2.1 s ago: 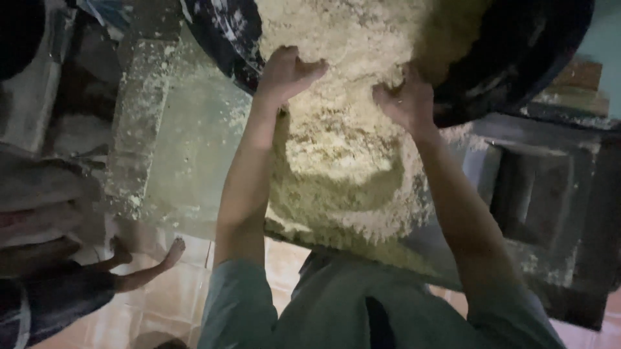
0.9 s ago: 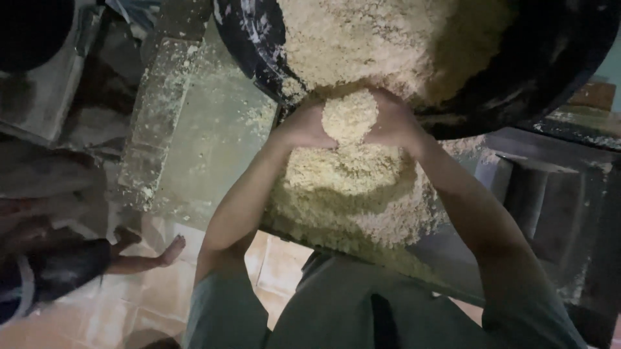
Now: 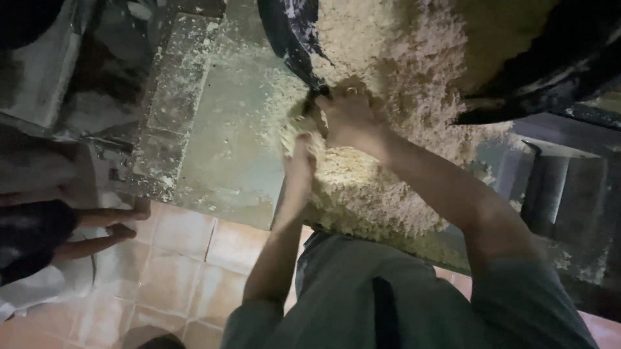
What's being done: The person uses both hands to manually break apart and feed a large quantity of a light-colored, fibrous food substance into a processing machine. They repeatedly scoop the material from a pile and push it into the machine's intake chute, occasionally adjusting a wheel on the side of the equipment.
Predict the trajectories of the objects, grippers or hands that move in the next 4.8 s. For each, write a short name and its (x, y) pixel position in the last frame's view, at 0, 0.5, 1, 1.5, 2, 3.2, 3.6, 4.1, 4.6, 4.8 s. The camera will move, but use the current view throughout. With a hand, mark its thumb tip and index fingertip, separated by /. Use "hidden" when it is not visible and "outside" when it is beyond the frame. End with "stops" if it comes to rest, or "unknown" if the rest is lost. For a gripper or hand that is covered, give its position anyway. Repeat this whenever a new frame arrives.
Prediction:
pile of pale crumbly dough: (364, 160) (377, 170) (408, 188) (406, 176) (397, 170) (405, 168) (405, 164) (399, 165) (395, 164) (394, 168)
left hand: (307, 140)/(306, 134) (375, 147)/(356, 115) (412, 151)/(396, 102) (399, 121)/(386, 107) (353, 98)/(339, 100) (348, 122)/(324, 149) (381, 139)/(381, 139) (376, 118)/(355, 87) (361, 148)/(340, 117) (351, 143)/(337, 115)
right hand: (334, 137)/(320, 111) (360, 92)/(366, 75) (392, 107)/(376, 94) (395, 104)/(388, 83) (401, 94)/(392, 74) (508, 163)/(517, 144) (444, 179)/(445, 143) (452, 159)/(471, 136) (456, 200)/(451, 186) (449, 185)/(458, 165)

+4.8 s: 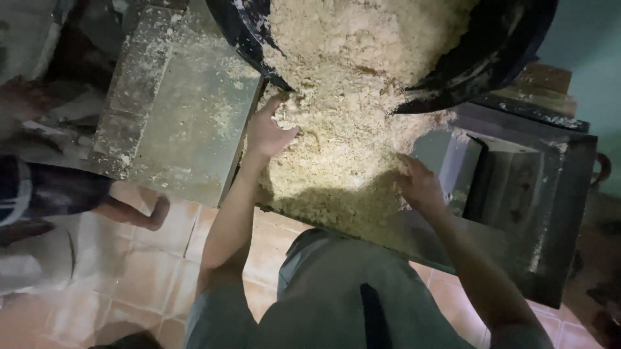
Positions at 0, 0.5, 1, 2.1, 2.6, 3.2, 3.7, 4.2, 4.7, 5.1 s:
pile of pale crumbly dough: (338, 155) (327, 151) (324, 151) (315, 134) (324, 146) (318, 140) (333, 142) (339, 148) (336, 132) (334, 124)
left hand: (295, 129)/(284, 103) (292, 104)/(286, 76) (292, 87)/(279, 73) (345, 167)/(345, 159) (295, 151)/(305, 146) (245, 129)/(231, 114) (290, 99)/(291, 104) outside (317, 15)/outside (322, 35)/(324, 39)
right hand: (392, 174)/(400, 155) (364, 116)/(362, 105) (367, 121)/(362, 103) (350, 164)/(351, 142) (350, 142)/(361, 139) (368, 72)/(380, 70) (348, 93)/(349, 65) (431, 15)/(421, 30) (392, 50)/(411, 40) (366, 64)/(365, 42)

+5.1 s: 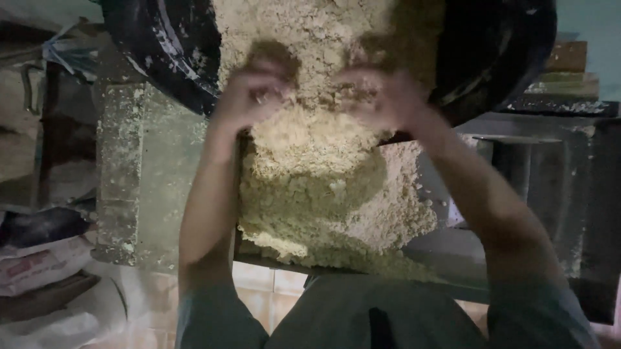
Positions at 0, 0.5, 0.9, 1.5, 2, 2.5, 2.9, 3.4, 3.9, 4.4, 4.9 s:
pile of pale crumbly dough: (320, 179) (326, 178) (328, 181) (335, 193) (330, 197) (322, 196) (327, 175) (333, 184) (332, 191) (322, 186) (318, 184)
left hand: (284, 90)/(288, 92) (299, 42)/(297, 25) (319, 102)/(310, 79) (308, 155)/(300, 123) (316, 168)/(310, 138) unknown
right hand: (341, 105)/(334, 79) (342, 70)/(340, 42) (328, 118)/(332, 88) (332, 162)/(331, 135) (343, 172)/(343, 158) (400, 125)/(391, 90) (386, 96)/(406, 78) (347, 99)/(340, 93) (318, 144)/(312, 118) (321, 187)/(306, 130) (332, 179)/(318, 150)

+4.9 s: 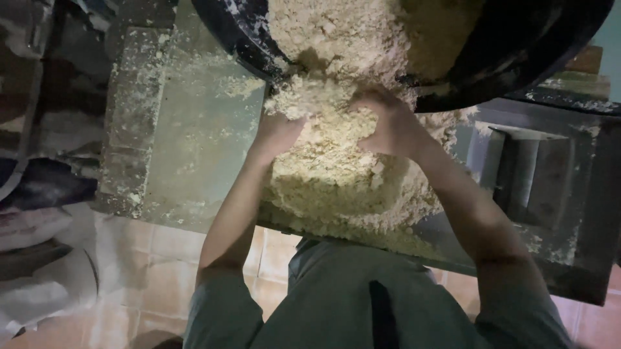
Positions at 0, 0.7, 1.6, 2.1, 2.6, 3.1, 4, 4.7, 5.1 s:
pile of pale crumbly dough: (335, 155) (348, 160) (370, 165) (377, 154) (359, 149) (368, 151) (380, 160) stops
dark spoked handwheel: hidden hidden (605, 246) (605, 246) (605, 246) (605, 246) (577, 244) (585, 241) (611, 237)
left hand: (303, 120)/(291, 130) (317, 109)/(303, 120) (343, 184)/(311, 159) (474, 200)/(471, 198) (439, 139)/(435, 119) (435, 141)/(439, 120) (451, 156)/(452, 132) (478, 226)/(479, 215) (471, 229)/(479, 222)
right hand: (360, 143)/(352, 110) (342, 123)/(340, 82) (461, 142)/(445, 144) (507, 182)/(504, 160) (509, 174)/(503, 166) unknown

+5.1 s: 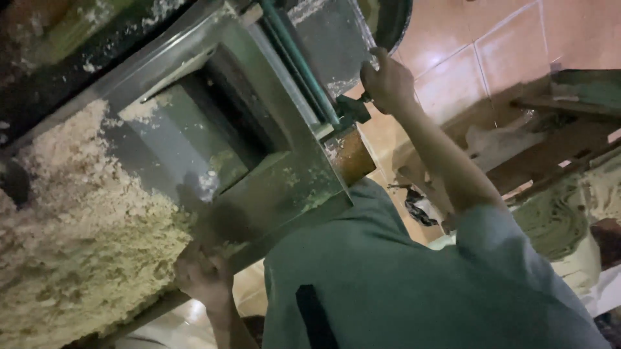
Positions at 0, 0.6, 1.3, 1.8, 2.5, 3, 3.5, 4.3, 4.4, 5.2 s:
left hand: (200, 252)/(198, 243) (195, 258)/(198, 252) (192, 264)/(192, 258) (189, 264)/(192, 259) (197, 249)/(194, 252) (197, 255)/(194, 250) (196, 252)/(195, 246) (197, 255)/(199, 251) stops
right hand: (361, 63)/(364, 61) (357, 76)/(363, 79) (365, 68)/(365, 63) (382, 52)/(380, 46) outside outside unknown

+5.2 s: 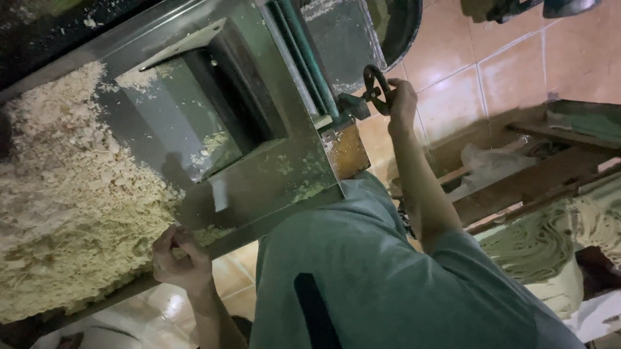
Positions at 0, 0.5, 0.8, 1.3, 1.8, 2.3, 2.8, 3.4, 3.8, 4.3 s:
pile of pale crumbly dough: (73, 199) (73, 199) (73, 199) (73, 199) (73, 199) (47, 214) (14, 238) outside outside outside
dark spoked handwheel: hidden outside outside outside (266, 24) (115, 215) hidden hidden hidden hidden
left hand: (169, 234)/(175, 230) (170, 233)/(174, 229) (167, 232)/(171, 228) (173, 229)/(174, 229) (177, 241)/(175, 228) (118, 309)/(110, 301) outside outside outside (11, 316)/(25, 307)
right hand: (397, 82)/(386, 81) (395, 81)/(390, 83) (386, 10)/outside outside outside (112, 189)/(97, 150) (83, 103)/(78, 76) (60, 151)/(58, 141) (11, 232)/(0, 230) (19, 308)/(13, 299)

